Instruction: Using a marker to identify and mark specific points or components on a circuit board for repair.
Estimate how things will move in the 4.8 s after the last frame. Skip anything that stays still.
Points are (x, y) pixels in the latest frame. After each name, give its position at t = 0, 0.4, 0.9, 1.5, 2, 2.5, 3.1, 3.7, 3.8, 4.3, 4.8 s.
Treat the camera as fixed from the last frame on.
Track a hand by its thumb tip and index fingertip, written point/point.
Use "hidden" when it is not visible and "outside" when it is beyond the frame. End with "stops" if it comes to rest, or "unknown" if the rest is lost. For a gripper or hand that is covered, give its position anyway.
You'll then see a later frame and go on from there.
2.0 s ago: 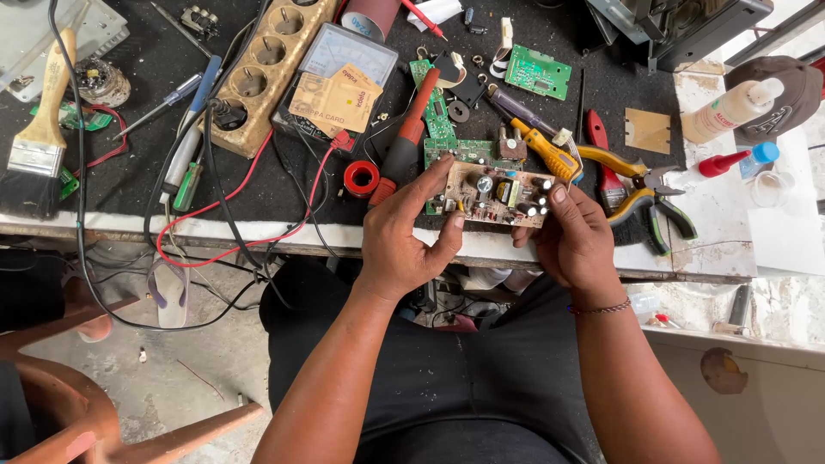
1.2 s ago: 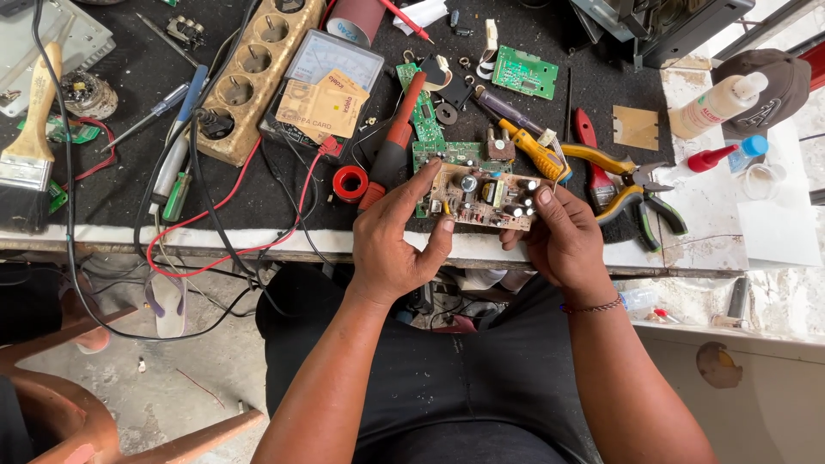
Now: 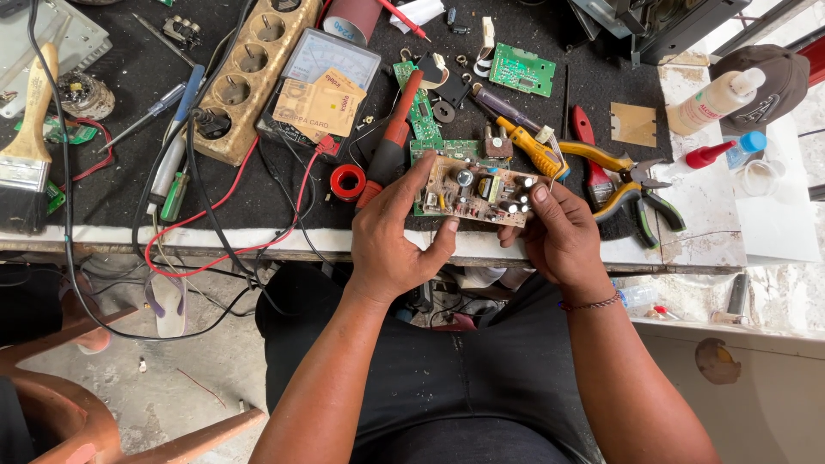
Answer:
left hand: (453, 217)/(434, 156) (454, 201)/(455, 184) (453, 206)/(462, 186) (448, 202)/(463, 190) (442, 204)/(441, 183) (454, 224)/(450, 200) (456, 221)/(459, 197) (452, 218)/(430, 193) (447, 214)/(421, 192) (443, 212)/(413, 154) (450, 213)/(429, 157)
right hand: (535, 192)/(512, 186) (537, 197)/(521, 195) (536, 194)/(522, 198) (531, 197)/(518, 199) (530, 197)/(519, 205) (532, 192)/(515, 198) (529, 191)/(514, 197) (528, 196)/(514, 196) (526, 203)/(515, 203) (526, 210)/(509, 200) (527, 210)/(518, 210)

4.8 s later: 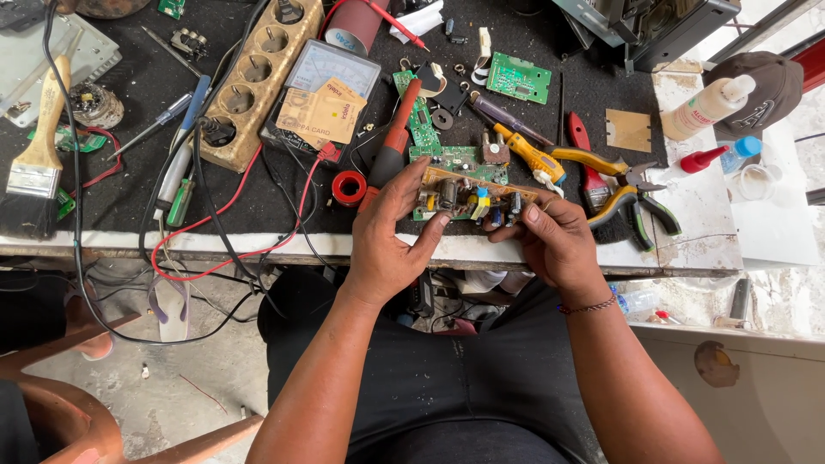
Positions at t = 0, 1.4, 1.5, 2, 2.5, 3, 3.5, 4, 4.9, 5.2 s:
left hand: (447, 217)/(426, 163) (456, 224)/(442, 180) (455, 223)/(441, 185) (455, 219)/(440, 188) (453, 216)/(436, 181) (451, 213)/(432, 176) (457, 215)/(432, 185) (454, 214)/(426, 192) (455, 213)/(427, 188) (456, 209)/(430, 179)
right hand: (524, 214)/(515, 214) (521, 192)/(522, 158) (521, 194)/(522, 158) (521, 197)/(521, 161) (520, 197)/(526, 152) (518, 206)/(523, 155) (522, 203)/(513, 174) (513, 214)/(507, 180) stops

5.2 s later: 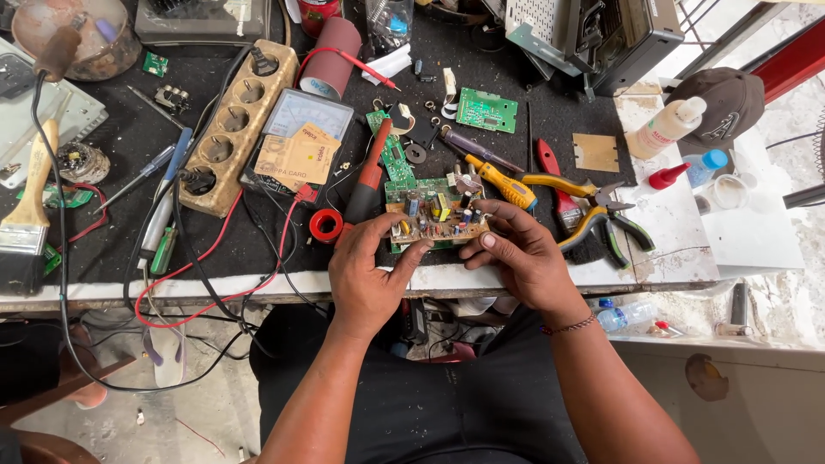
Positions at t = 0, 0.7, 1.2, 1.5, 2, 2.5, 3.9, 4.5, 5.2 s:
brown power supply circuit board: (438, 220) (439, 219) (437, 218) (439, 218) (440, 219) (447, 225) (448, 229) (448, 237) (446, 228)
left hand: (429, 241)/(400, 214) (429, 242)/(405, 215) (428, 242)/(407, 217) (427, 244)/(404, 217) (428, 246)/(387, 198) (425, 246)/(393, 196) (425, 248)/(403, 201) (422, 249)/(411, 212) (422, 248)/(396, 200)
right hand: (484, 238)/(478, 206) (482, 242)/(478, 207) (483, 242)/(489, 189) (487, 238)/(503, 175) (485, 239)/(489, 187) (487, 241)/(481, 220) (485, 239)/(482, 232) stops

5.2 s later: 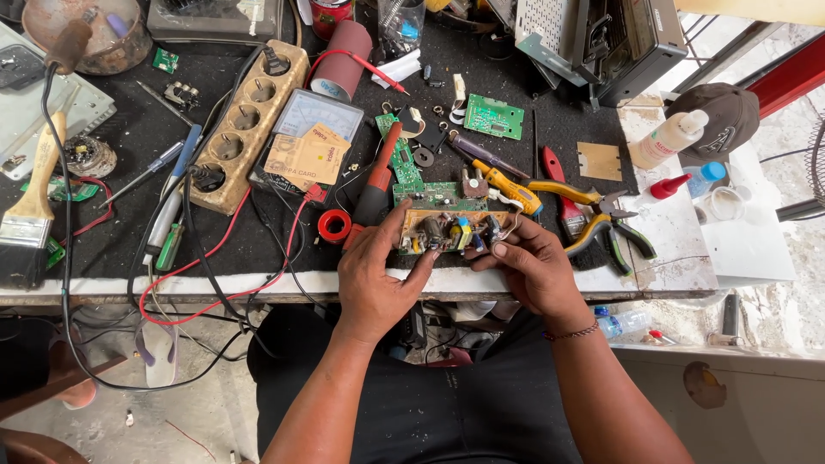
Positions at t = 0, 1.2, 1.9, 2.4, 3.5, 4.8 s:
brown power supply circuit board: (455, 231) (455, 228) (455, 229) (454, 228) (429, 242) (439, 260)
left hand: (431, 250)/(407, 202) (439, 253)/(406, 199) (438, 253)/(406, 199) (442, 253)/(406, 198) (406, 243)/(405, 218) (434, 247)/(426, 226)
right hand: (494, 249)/(487, 233) (486, 255)/(487, 228) (481, 246)/(485, 230) (484, 244)/(485, 227) (530, 226)/(504, 203) (557, 178)/(556, 164)

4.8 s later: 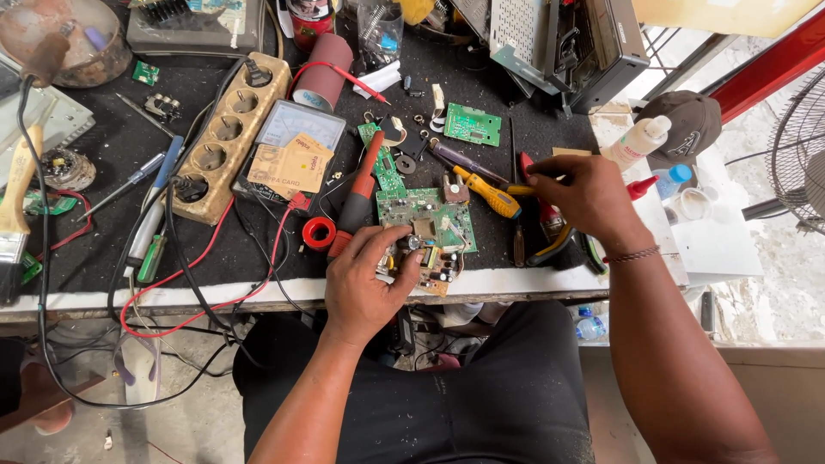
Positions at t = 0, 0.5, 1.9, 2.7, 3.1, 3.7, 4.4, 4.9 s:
brown power supply circuit board: (423, 263) (418, 263) (419, 262) (416, 264) (418, 263) (417, 263) (411, 256) (413, 249)
purple-handled screwdriver: (460, 161) (456, 156) (488, 221) (480, 214) (476, 209) (489, 226) (497, 278) (496, 262)
left hand: (417, 250)/(409, 230) (414, 248)/(408, 230) (416, 245)/(410, 227) (419, 245)/(409, 227) (418, 245)/(412, 226) (417, 243)/(411, 224) (397, 237)/(392, 217) (396, 236)/(386, 215)
right hand: (534, 181)/(533, 169) (489, 170)/(488, 161) (451, 232)/(451, 225) (445, 225)/(445, 220) (447, 223)/(444, 221) (454, 231)/(453, 226) (455, 268)/(468, 230) (454, 251)/(464, 226)

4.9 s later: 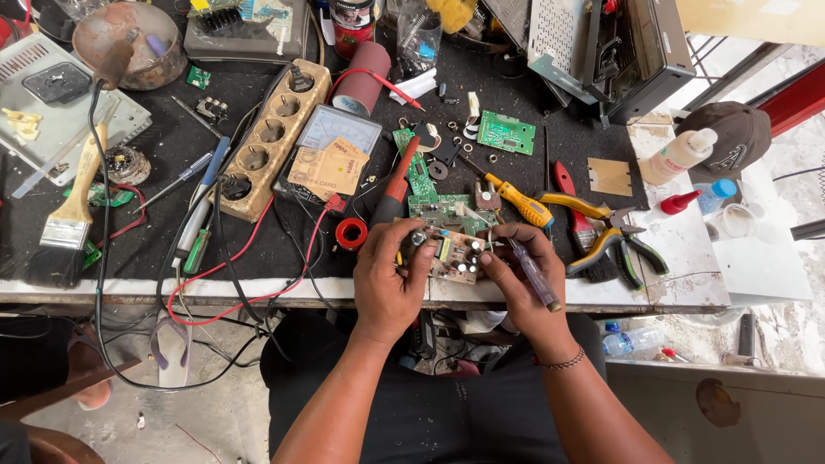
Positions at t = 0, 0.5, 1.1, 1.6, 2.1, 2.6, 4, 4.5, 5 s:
purple-handled screwdriver: (531, 271) (540, 262) stops
left hand: (430, 240)/(421, 219) (452, 256)/(437, 215) (457, 270)/(442, 211) (439, 274)/(441, 212) (428, 275)/(443, 212) (449, 277)/(437, 203) (452, 271)/(445, 208) (443, 264)/(441, 208) (434, 267)/(437, 211)
right hand: (485, 257)/(496, 233) (501, 246)/(511, 226) (505, 245)/(514, 224) (506, 243)/(514, 223) (508, 242)/(515, 221) (506, 244)/(514, 223) (505, 243)/(513, 224) stops

